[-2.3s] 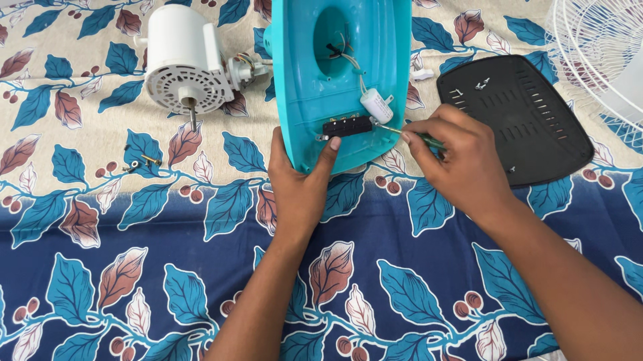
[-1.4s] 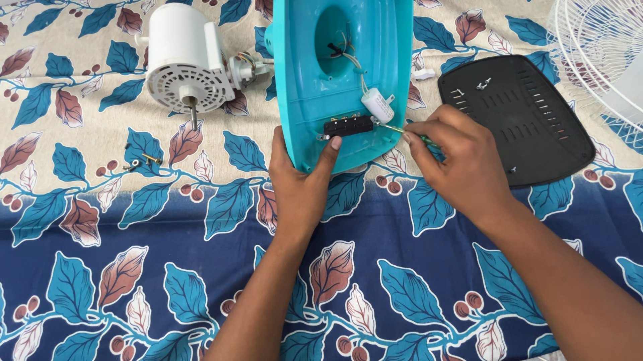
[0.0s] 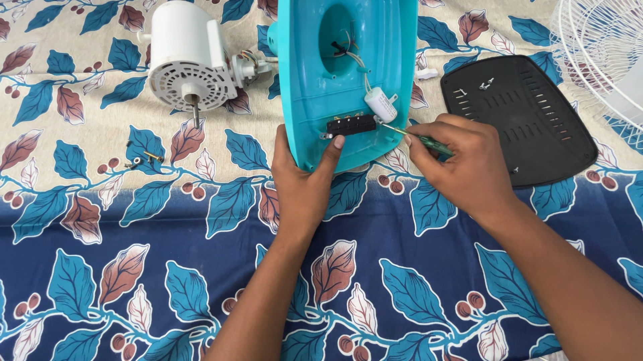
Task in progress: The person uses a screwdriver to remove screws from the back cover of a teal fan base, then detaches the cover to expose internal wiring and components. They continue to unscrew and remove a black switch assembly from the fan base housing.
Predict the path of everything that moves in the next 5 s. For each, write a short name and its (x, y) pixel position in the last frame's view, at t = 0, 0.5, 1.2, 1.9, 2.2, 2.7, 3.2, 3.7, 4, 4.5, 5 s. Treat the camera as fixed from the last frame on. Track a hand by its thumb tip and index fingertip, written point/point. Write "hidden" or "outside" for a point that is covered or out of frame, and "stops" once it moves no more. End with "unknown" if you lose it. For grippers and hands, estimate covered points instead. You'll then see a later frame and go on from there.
green-handled screwdriver: (420, 138) (418, 136) (421, 136) (420, 136) (420, 139) (421, 135) (420, 136) (428, 130) (422, 126) (404, 160) (396, 160)
right hand: (413, 144)/(409, 129) (411, 141)/(406, 124) (414, 140)/(412, 128) (413, 143)/(411, 125) (412, 142)/(410, 132) (414, 140)/(412, 126) (416, 143)/(408, 125) (418, 138)/(416, 121) (415, 130)/(414, 122) (380, 174)/(381, 138) (385, 167)/(377, 146)

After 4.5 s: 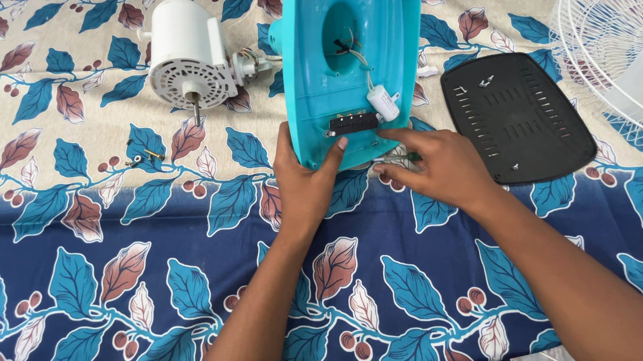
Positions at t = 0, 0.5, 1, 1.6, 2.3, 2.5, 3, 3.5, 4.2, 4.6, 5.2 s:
teal fan base: (350, 78) (347, 81) (347, 80) (342, 80) (339, 76) (338, 74) (349, 75) (337, 71) (340, 69) (344, 69) (345, 71)
green-handled screwdriver: (404, 157) (396, 157) (398, 153) (526, 113) (526, 111) (463, 106) (383, 156) (380, 157) (384, 148) (385, 141) (376, 160)
left hand: (344, 140)/(317, 126) (341, 140)/(316, 128) (341, 139)/(317, 126) (339, 140)/(315, 126) (337, 139)/(312, 122) (330, 140)/(310, 128) (307, 133)/(308, 119) (304, 134)/(305, 117) (315, 132)/(318, 115) (315, 132)/(315, 114) (308, 132)/(317, 118)
right hand: (380, 172)/(381, 136) (385, 165)/(377, 144) (385, 160)/(382, 149) (511, 132)/(510, 121) (496, 132)/(498, 116) (448, 124)/(442, 96) (389, 160)/(372, 166) (391, 160)/(367, 160) (391, 146)/(370, 154) (392, 143)/(372, 148) (384, 156)/(366, 169)

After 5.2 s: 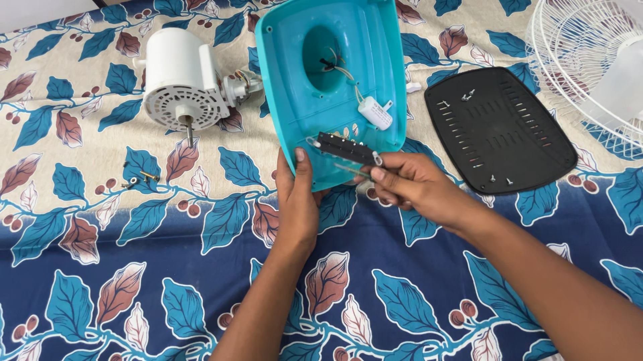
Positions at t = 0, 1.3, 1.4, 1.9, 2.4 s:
teal fan base: (333, 90) (373, 102) (374, 102) (380, 104) (381, 105)
green-handled screwdriver: (366, 174) (448, 121) (456, 121) (453, 128) (487, 115)
black switch assembly: (346, 149) (381, 172) stops
white wired capacitor: (375, 113) (424, 110) (431, 106) (425, 107) (404, 144)
left hand: (299, 149)/(308, 135) (328, 158)/(331, 142) (328, 158)/(332, 143) (329, 158)/(337, 146) (337, 160)/(335, 155)
right hand: (373, 171)/(356, 183) (418, 123)/(422, 112) (428, 118)/(430, 108) (421, 123)/(427, 97) (449, 107)/(449, 96)

